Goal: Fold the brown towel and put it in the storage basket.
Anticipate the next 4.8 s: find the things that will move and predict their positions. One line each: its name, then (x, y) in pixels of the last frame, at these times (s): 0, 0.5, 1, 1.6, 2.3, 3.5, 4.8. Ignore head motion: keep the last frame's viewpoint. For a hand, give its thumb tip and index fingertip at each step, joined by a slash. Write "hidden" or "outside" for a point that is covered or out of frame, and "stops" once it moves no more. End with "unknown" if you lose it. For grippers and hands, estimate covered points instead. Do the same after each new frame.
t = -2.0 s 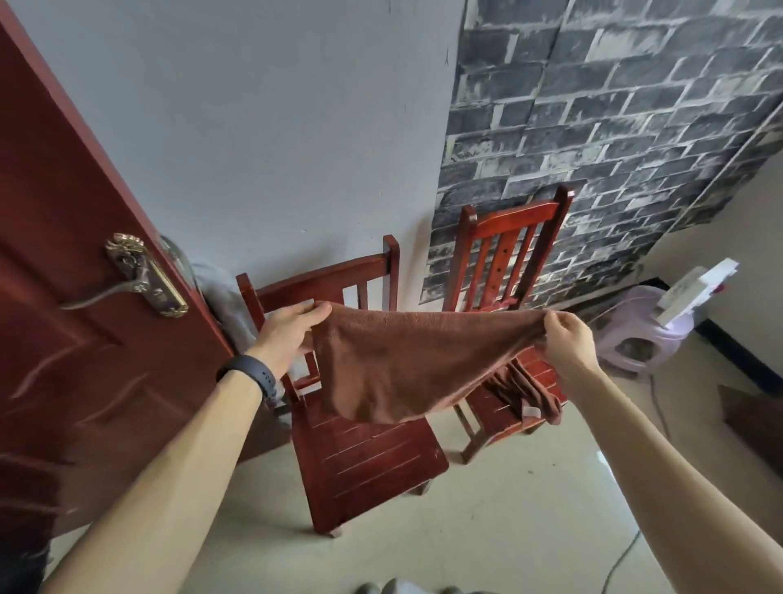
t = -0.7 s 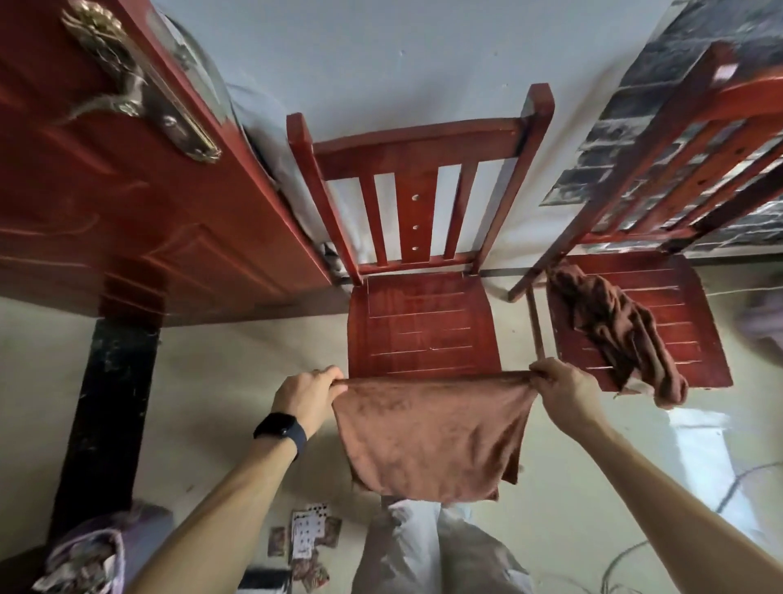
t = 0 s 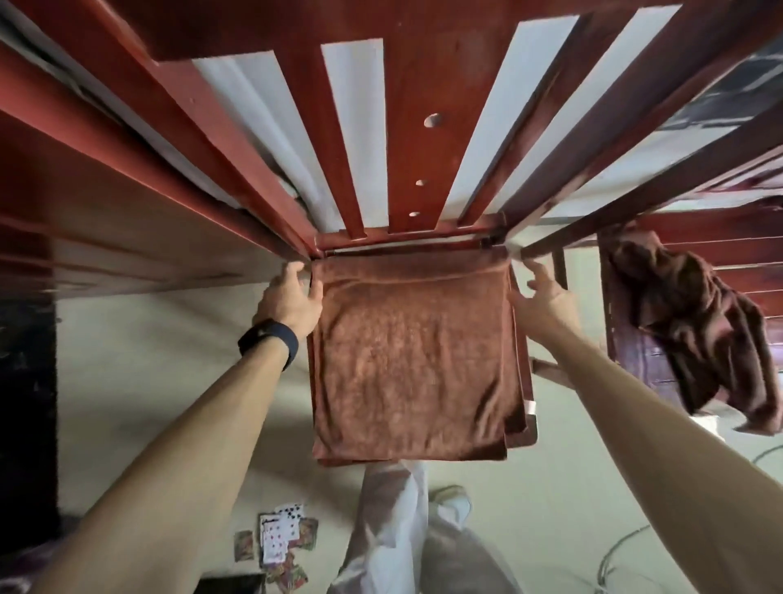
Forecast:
brown towel: (412, 356) (419, 349) (424, 389) (422, 350) (427, 369) outside (431, 433)
left hand: (316, 281)/(304, 269) (323, 452)/(321, 456) (287, 429)/(294, 422) (341, 452)/(341, 449) (336, 470)/(318, 467) outside (273, 566)/(288, 555)
right hand: (512, 286)/(523, 263) (497, 453)/(500, 453) (575, 397)/(575, 399) (525, 432)/(531, 430) (549, 428)/(559, 434) outside (574, 515)/(564, 506)

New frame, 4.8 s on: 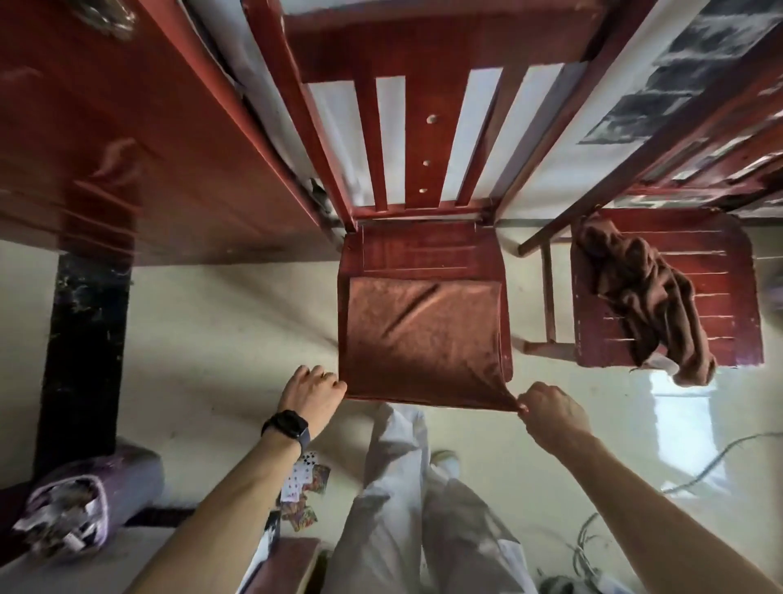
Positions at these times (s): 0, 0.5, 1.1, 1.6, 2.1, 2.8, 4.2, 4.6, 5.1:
brown towel: (425, 342) (424, 330) (421, 323) (421, 317) (422, 324) (446, 294) (439, 351) (440, 328) (439, 323)
left hand: (310, 419)/(321, 410) (350, 328)/(348, 327) (351, 287)/(349, 288) (360, 291)/(350, 276) (385, 325)/(375, 296) (434, 299)/(447, 272) (400, 402)/(397, 395) (405, 299)/(402, 299) (403, 289)/(400, 290)
right hand: (522, 404)/(518, 403) (508, 347)/(510, 345) (495, 288)/(494, 288) (482, 297)/(498, 285) (457, 321)/(474, 294) (466, 370)/(479, 370) (475, 405)/(475, 398) (478, 304)/(479, 304) (475, 289)/(476, 292)

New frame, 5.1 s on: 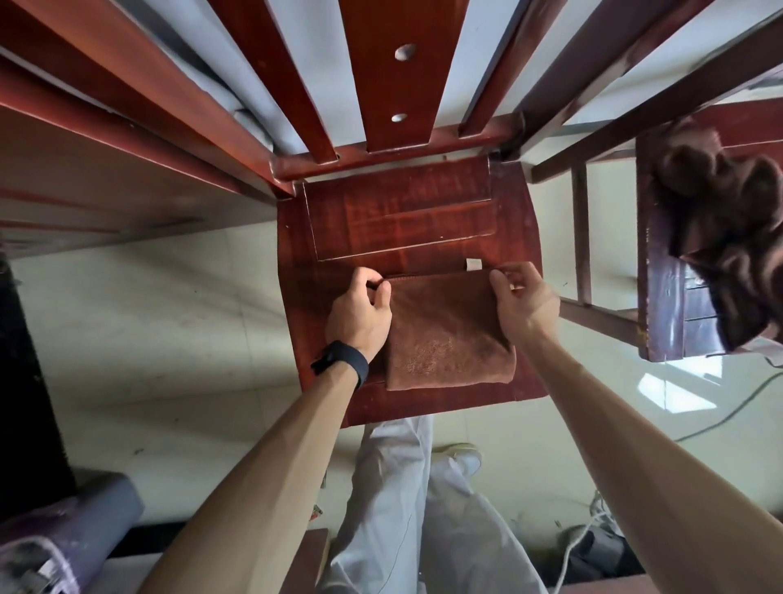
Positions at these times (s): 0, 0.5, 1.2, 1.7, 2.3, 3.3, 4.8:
brown towel: (447, 329) (445, 329) (445, 330) (467, 343) hidden hidden outside
left hand: (384, 281)/(379, 282) (429, 336)/(422, 288) (393, 325)/(368, 316) (413, 332)/(414, 316) unknown
right hand: (499, 269)/(499, 269) (460, 328)/(472, 288) (487, 324)/(505, 312) (515, 353)/(513, 322) unknown

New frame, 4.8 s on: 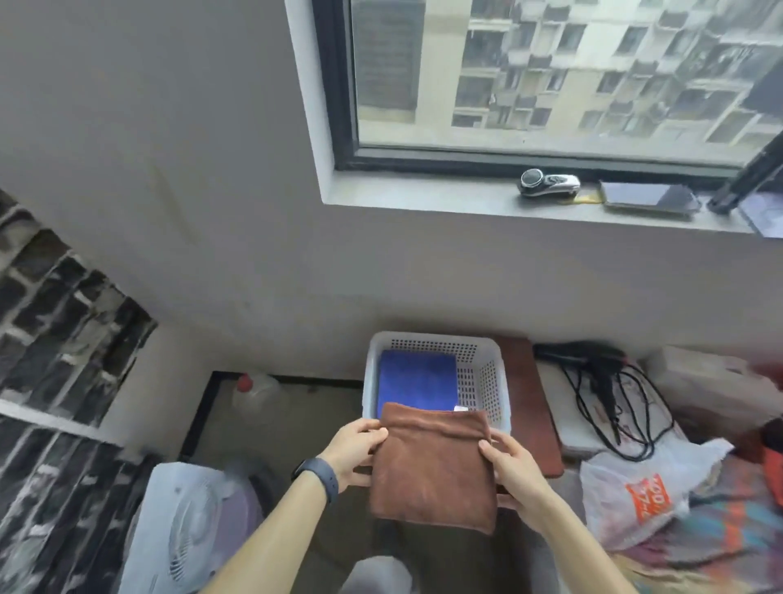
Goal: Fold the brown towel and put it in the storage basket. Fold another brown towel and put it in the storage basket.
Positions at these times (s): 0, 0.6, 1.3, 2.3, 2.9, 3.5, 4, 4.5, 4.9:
brown towel: (433, 467) (419, 381) (414, 378) (422, 377) (422, 377) hidden hidden hidden hidden
left hand: (387, 430)/(392, 428) (386, 358)/(384, 358) (412, 384)/(406, 355) (414, 387)/(408, 356) (336, 484)/(327, 474) unknown
right hand: (481, 440)/(473, 433) (454, 361)/(455, 354) (421, 375)/(426, 356) (420, 378)/(425, 362) (387, 443)/(368, 426) unknown

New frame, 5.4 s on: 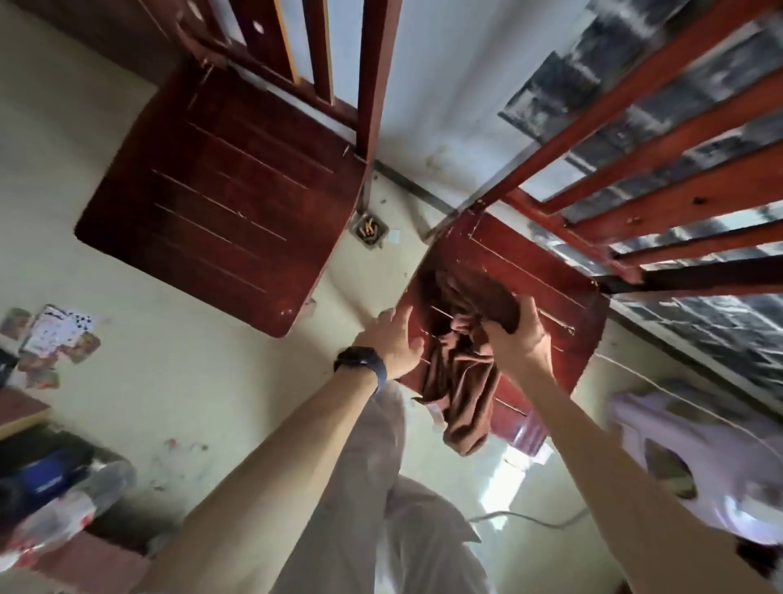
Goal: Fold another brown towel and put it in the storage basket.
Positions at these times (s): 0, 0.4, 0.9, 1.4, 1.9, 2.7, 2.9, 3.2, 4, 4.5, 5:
brown towel: (467, 353) (532, 434) hidden hidden hidden hidden hidden hidden hidden hidden hidden
left hand: (420, 339)/(409, 305) (617, 422)/(578, 373) unknown
right hand: (494, 322)/(502, 300) (617, 502)/(652, 463) unknown

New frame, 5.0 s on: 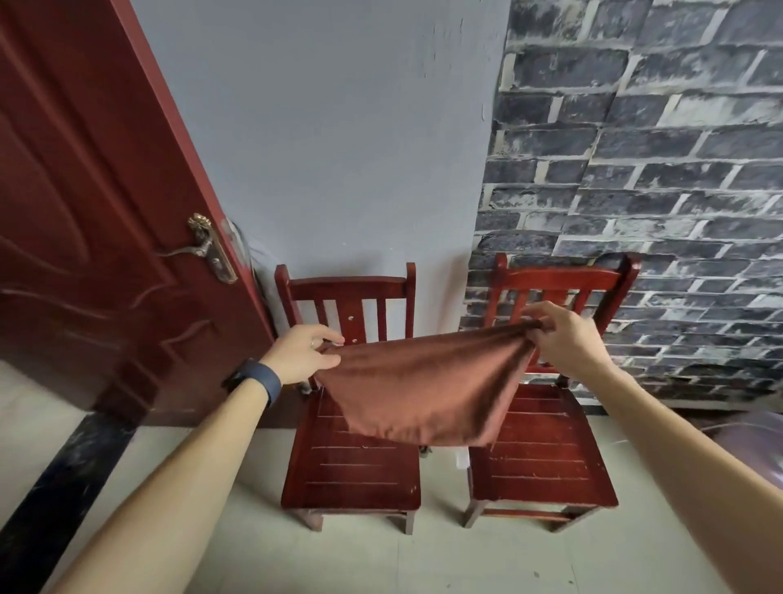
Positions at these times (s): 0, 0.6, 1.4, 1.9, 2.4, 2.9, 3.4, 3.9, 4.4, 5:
brown towel: (428, 386) (385, 483) (341, 430) (352, 432) (358, 438) (346, 424) (355, 433) (356, 432) (357, 435) (341, 432)
left hand: (339, 360)/(345, 345) (298, 489)/(295, 474) (294, 396)/(289, 402) (296, 451)/(290, 449) (295, 493)/(291, 502) (286, 447)/(286, 446) (297, 488)/(292, 490) (299, 490)/(295, 492) (294, 493)/(293, 504) (271, 437)/(284, 429)
right hand: (532, 334)/(519, 315) (484, 465)/(477, 458) (409, 390)/(411, 394) (397, 459)/(410, 457) (405, 506)/(410, 512) (408, 434)/(405, 437) (405, 484)/(409, 489) (412, 486)/(415, 490) (411, 492)/(418, 497) (414, 446)/(404, 435)

